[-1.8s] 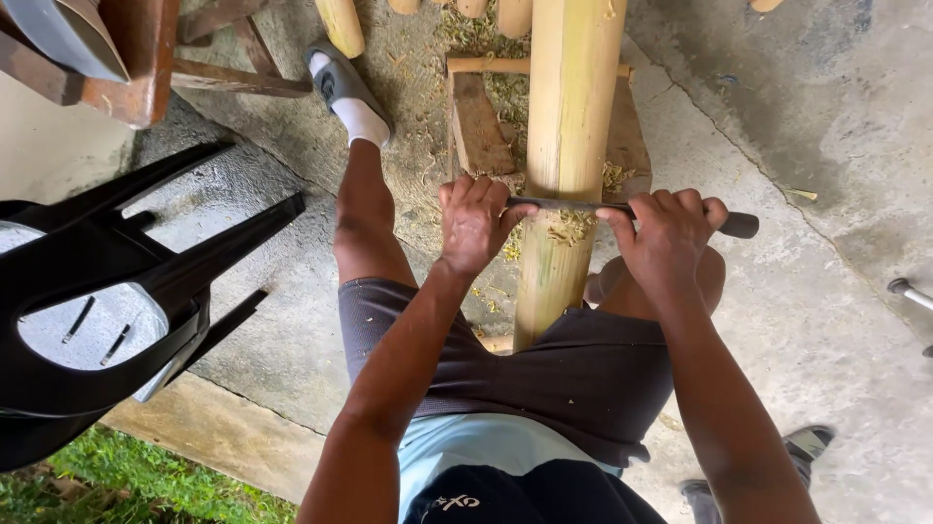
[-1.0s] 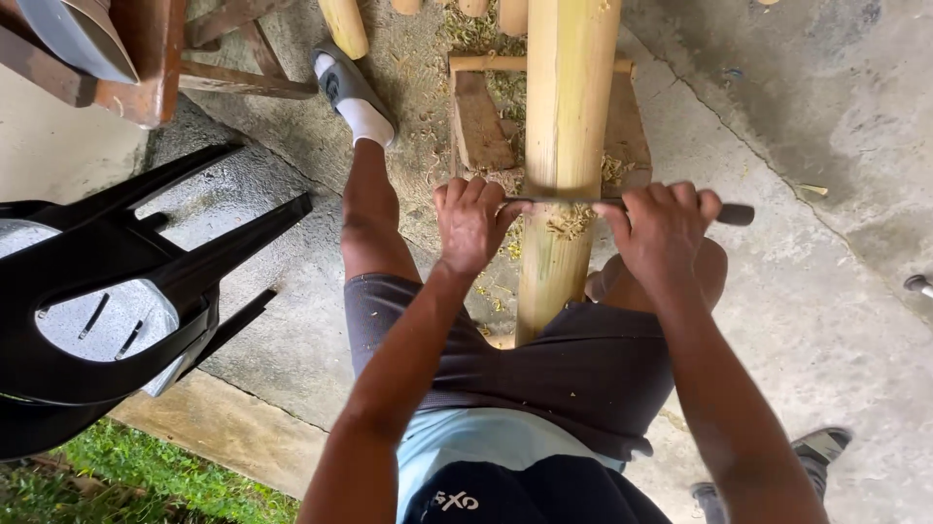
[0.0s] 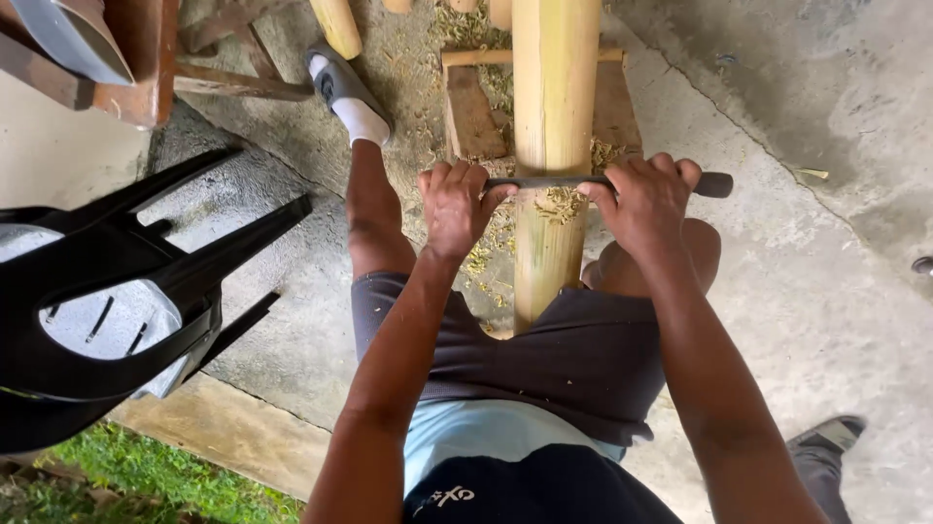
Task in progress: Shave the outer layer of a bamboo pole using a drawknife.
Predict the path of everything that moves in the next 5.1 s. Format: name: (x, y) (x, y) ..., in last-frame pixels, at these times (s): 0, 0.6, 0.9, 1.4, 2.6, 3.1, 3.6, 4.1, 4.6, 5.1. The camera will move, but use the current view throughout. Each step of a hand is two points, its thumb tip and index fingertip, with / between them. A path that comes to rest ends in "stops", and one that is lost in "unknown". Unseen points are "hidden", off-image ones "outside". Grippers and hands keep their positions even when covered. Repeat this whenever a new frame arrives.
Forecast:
long dark metal drawknife: (566, 180) (562, 187) (566, 159) (563, 166) (568, 153) (574, 192) (575, 169) (568, 148) (571, 129) (574, 212)
left hand: (516, 190)/(481, 190) (518, 186)/(479, 186) (524, 170)/(484, 159) (533, 161)/(495, 153) (529, 167)/(488, 161) (532, 183)/(495, 177) (532, 173)/(493, 172) (523, 168)/(487, 160) (521, 155)/(487, 158) (524, 198)/(490, 196)
right hand: (578, 186)/(610, 188) (575, 179)/(608, 192) (576, 175)/(605, 188) (584, 173)/(607, 189) (586, 168)/(612, 180) (593, 179)/(622, 188) (597, 170)/(627, 187) (587, 160)/(621, 172) (588, 153)/(627, 164) (590, 198)/(618, 213)

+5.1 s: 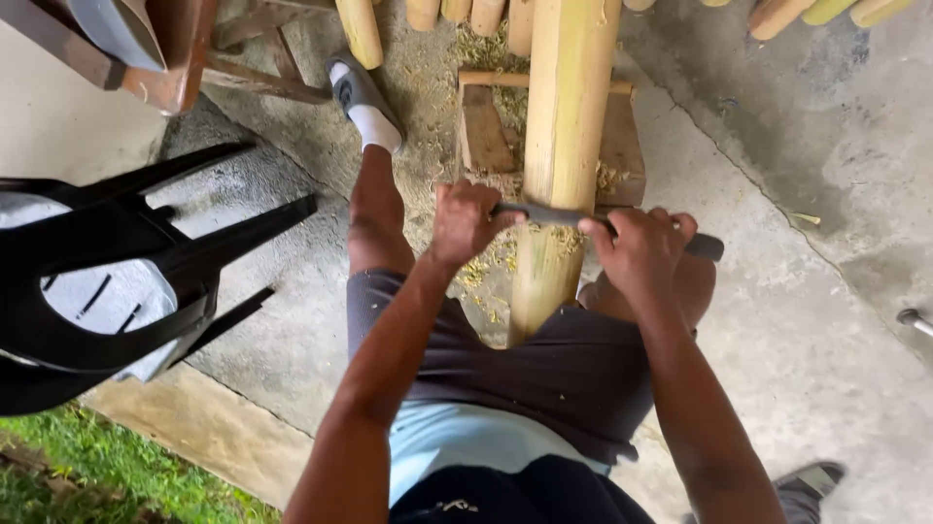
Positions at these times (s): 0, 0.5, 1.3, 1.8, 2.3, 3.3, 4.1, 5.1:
long dark metal drawknife: (569, 217) (563, 190) (563, 177) (567, 151) (564, 190) (557, 175) (558, 168) (554, 200)
left hand: (522, 201)/(490, 198) (515, 202)/(487, 198) (509, 192)/(479, 200) (518, 174)/(485, 176) (523, 193)/(491, 189) (524, 168)/(487, 165) (527, 165)/(490, 158) (524, 183)/(486, 176)
right hand: (584, 204)/(609, 220) (574, 192)/(605, 206) (572, 179)/(608, 195) (575, 161)/(612, 175) (583, 189)/(609, 204) (573, 172)/(601, 191) (572, 170)/(596, 188) (574, 191)/(593, 209)

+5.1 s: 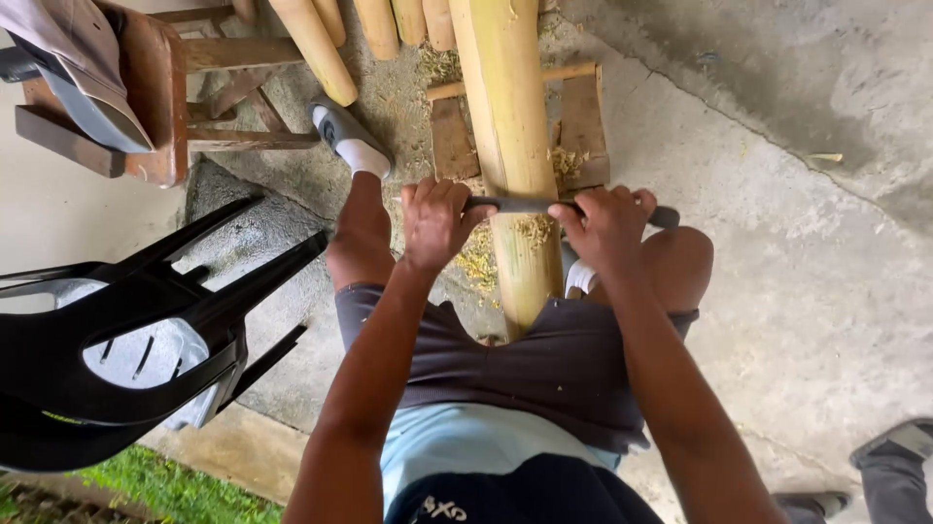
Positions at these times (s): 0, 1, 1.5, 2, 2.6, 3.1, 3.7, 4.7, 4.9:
long dark metal drawknife: (534, 205) (533, 154) (530, 145) (524, 117) (520, 158) (524, 164) (523, 168) (524, 180) (524, 154)
left hand: (496, 196)/(461, 194) (495, 176)/(460, 178) (488, 174)/(453, 175) (503, 123)/(465, 110) (500, 147)/(471, 130) (502, 158)/(468, 138) (496, 177)/(464, 163) (492, 175)/(462, 161) (494, 158)/(468, 146)
right hand: (552, 192)/(579, 204) (557, 161)/(594, 175) (551, 156)/(586, 170) (554, 138)/(583, 160) (545, 172)/(565, 190) (552, 180)/(563, 202) (547, 190)/(559, 207) (548, 194)/(570, 218) (546, 166)/(576, 192)

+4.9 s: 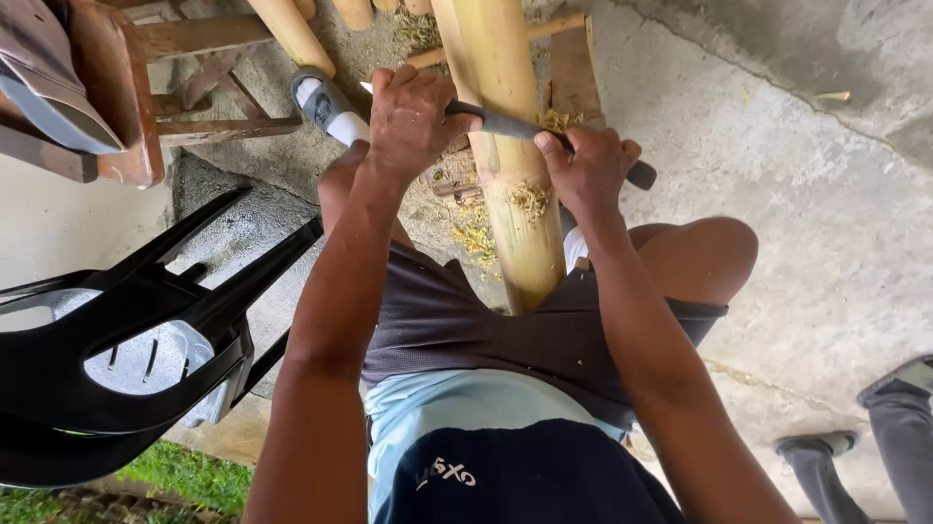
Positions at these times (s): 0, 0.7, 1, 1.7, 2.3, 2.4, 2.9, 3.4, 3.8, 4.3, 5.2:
long dark metal drawknife: (510, 127) (510, 125) (507, 133) (511, 137) (521, 138) (519, 129) (526, 140) (527, 154) (521, 147) (525, 111) outside
left hand: (480, 134)/(452, 124) (480, 137)/(443, 129) (471, 141)/(434, 138) (477, 146)/(442, 146) (493, 136)/(465, 114) (498, 122)/(471, 93) (513, 135)/(484, 106) (508, 153)/(481, 128) (494, 137)/(466, 122) (493, 117)/(452, 109) unknown
right hand: (534, 137)/(568, 163) (540, 136)/(567, 165) (528, 139)/(560, 157) (533, 141)/(568, 162) (545, 155)/(561, 172) (547, 144)/(560, 165) (554, 161)/(565, 185) (553, 175)/(564, 192) (547, 158)/(568, 188) (551, 128)/(584, 149) outside

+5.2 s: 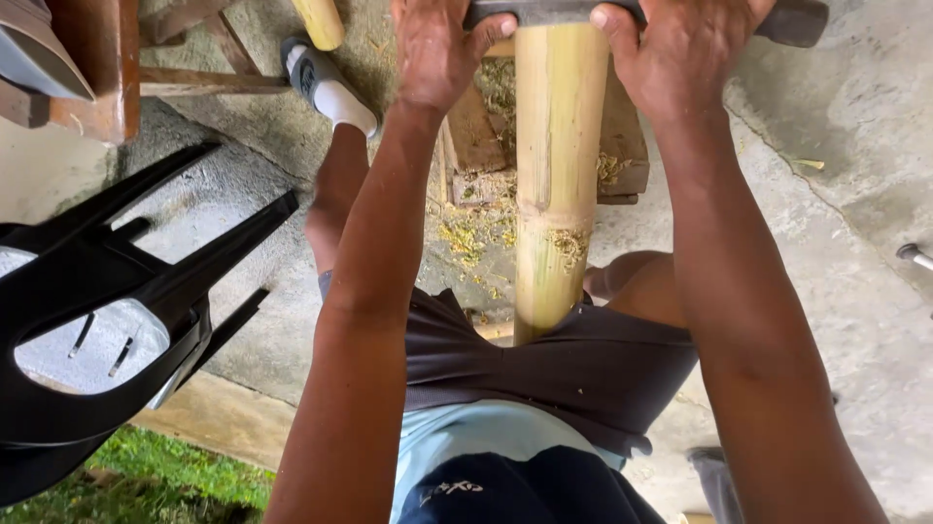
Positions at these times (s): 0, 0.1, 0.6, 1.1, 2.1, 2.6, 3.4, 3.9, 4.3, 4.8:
long dark metal drawknife: (580, 10) (575, 83) (577, 68) (584, 190) (581, 124) (593, 93) (589, 122) (586, 126) (583, 130) (589, 112)
right hand: (611, 35)/(636, 36) (601, 88)/(640, 102) (615, 82)/(648, 93) (609, 195)/(642, 211) (609, 137)/(636, 152) (615, 124)/(642, 139) (607, 135)/(641, 139) (598, 126)/(638, 136) (593, 125)/(630, 131) (599, 112)/(635, 123)

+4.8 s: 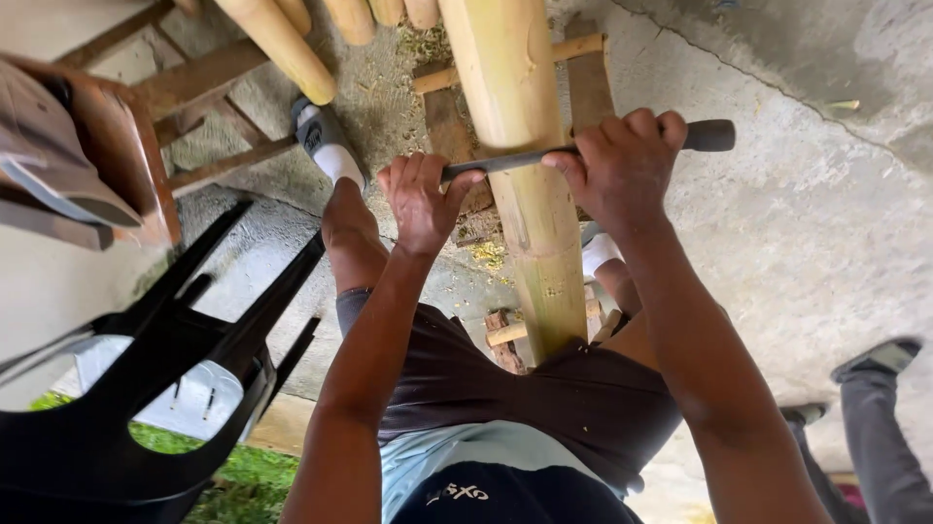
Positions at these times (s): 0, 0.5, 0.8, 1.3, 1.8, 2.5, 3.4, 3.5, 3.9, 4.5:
long dark metal drawknife: (536, 157) (540, 136) (551, 210) (535, 76) (558, 154) (556, 138) (555, 163) (547, 122) (571, 214) (566, 220)
left hand: (484, 181)/(449, 174) (486, 164)/(445, 159) (500, 227)/(469, 221) (479, 108)/(450, 97) (510, 173)/(491, 164) (509, 160)/(484, 144) (500, 175)/(476, 163) (489, 148)/(468, 138) (530, 217)/(507, 197) (530, 202)/(513, 169)
right hand: (543, 159)/(585, 161) (557, 140)/(598, 141) (568, 209)/(607, 211) (575, 96)/(623, 104) (593, 180)/(635, 195) (592, 161)/(633, 183) (577, 180)/(618, 200) (570, 157)/(616, 180) (595, 247)/(631, 265) (589, 258)/(610, 260)

